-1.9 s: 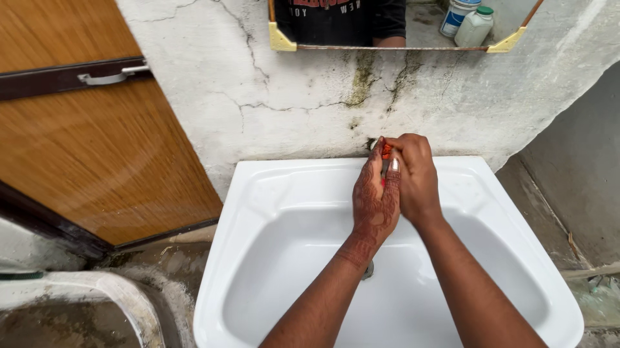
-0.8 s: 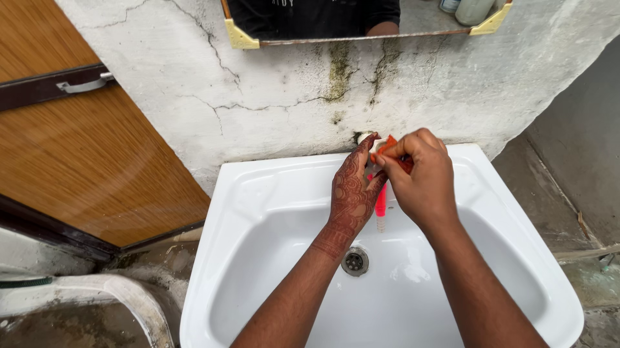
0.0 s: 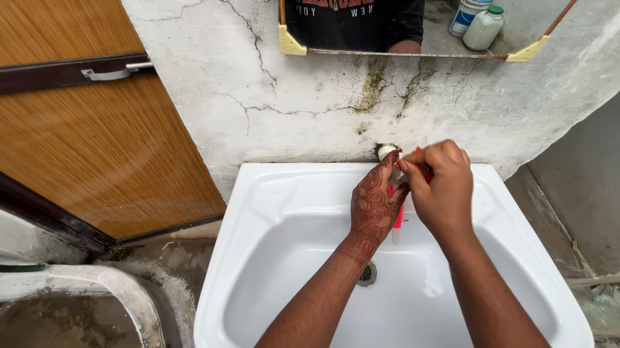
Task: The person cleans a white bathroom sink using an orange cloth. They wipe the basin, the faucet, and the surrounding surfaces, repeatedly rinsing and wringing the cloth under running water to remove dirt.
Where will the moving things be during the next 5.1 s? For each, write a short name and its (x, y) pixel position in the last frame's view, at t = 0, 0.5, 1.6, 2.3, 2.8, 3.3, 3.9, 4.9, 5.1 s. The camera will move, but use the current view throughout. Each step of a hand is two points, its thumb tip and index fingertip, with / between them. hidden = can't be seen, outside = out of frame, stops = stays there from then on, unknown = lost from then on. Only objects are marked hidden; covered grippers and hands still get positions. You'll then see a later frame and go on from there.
orange cloth: (421, 168) (410, 156) (408, 153) (418, 153) (421, 193) (417, 186) (419, 187) (418, 204) (416, 202)
pink and white tap nozzle: (398, 219) (398, 219) (398, 219) (398, 219) (398, 219) (398, 219) (398, 219) (400, 205) (400, 204)
left hand: (410, 187)/(396, 150) (408, 182)/(396, 150) (403, 184)/(399, 152) (412, 181)/(394, 147) (408, 182)/(390, 145) (401, 176)/(401, 145) (402, 179)/(401, 146) (409, 197)/(383, 199) (402, 206)/(386, 200)
right hand: (403, 161)/(409, 162) (397, 148)/(403, 154) (392, 146)/(400, 153) (411, 146)/(414, 152) (423, 158)/(420, 159) (413, 175)/(423, 175) (419, 172)/(421, 159) (407, 178)/(409, 174) (409, 178)/(409, 172)

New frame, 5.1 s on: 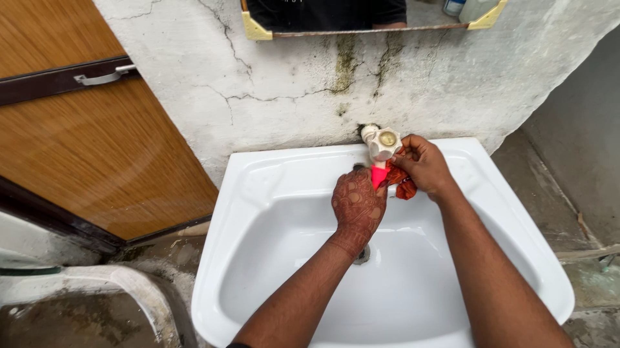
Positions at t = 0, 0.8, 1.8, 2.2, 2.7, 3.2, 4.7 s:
orange cloth: (402, 180) (398, 180) (396, 179) (397, 179) (377, 127) stops
pink and white tap nozzle: (378, 178) (393, 242) (303, 161) (303, 148) (301, 154) stops
left hand: (387, 184)/(371, 179) (392, 248)/(372, 244) (290, 145)/(296, 105) (314, 153)/(299, 97) (390, 170)/(366, 129) (390, 168)/(374, 134) (389, 162)/(379, 135)
right hand: (393, 157)/(394, 151) (393, 153)/(393, 147) (387, 152)/(387, 146) (392, 151)/(391, 146) (381, 125)/(380, 122) (387, 129)/(381, 126) (382, 141)/(378, 136)

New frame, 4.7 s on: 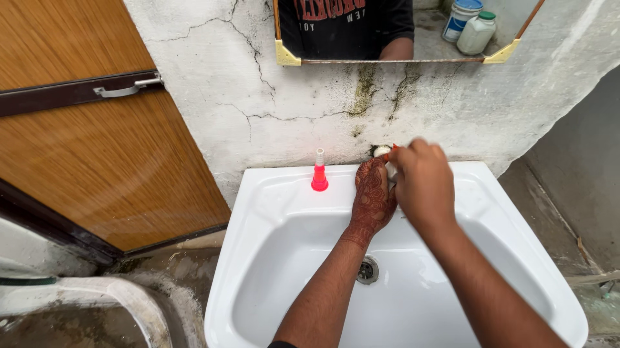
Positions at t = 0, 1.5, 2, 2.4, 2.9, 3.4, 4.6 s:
orange cloth: (391, 153) (387, 153) (389, 155) (396, 157) (419, 179) (414, 196) (409, 157)
left hand: (401, 183)/(392, 157) (398, 182)/(392, 163) (401, 184)/(388, 157) (403, 182)/(385, 154) (404, 184)/(387, 152) (408, 173)/(390, 146) (415, 179)/(393, 148)
right hand: (399, 164)/(394, 158) (395, 159)/(392, 159) (396, 154)/(393, 155) (396, 151)/(395, 153) (420, 138)/(412, 136) (413, 163)/(407, 159) (415, 156)/(403, 152)

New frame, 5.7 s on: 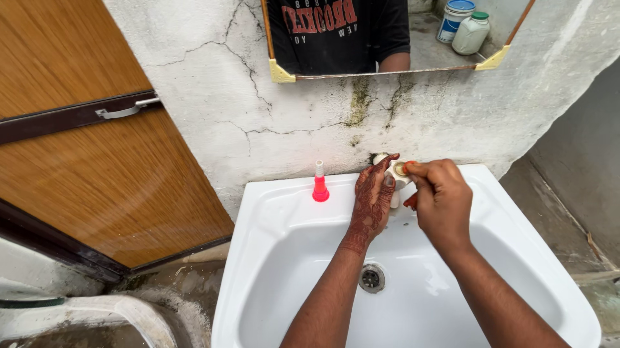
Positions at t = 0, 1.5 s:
orange cloth: (412, 199) (401, 218)
right hand: (412, 175)/(406, 171) (409, 184)/(409, 184)

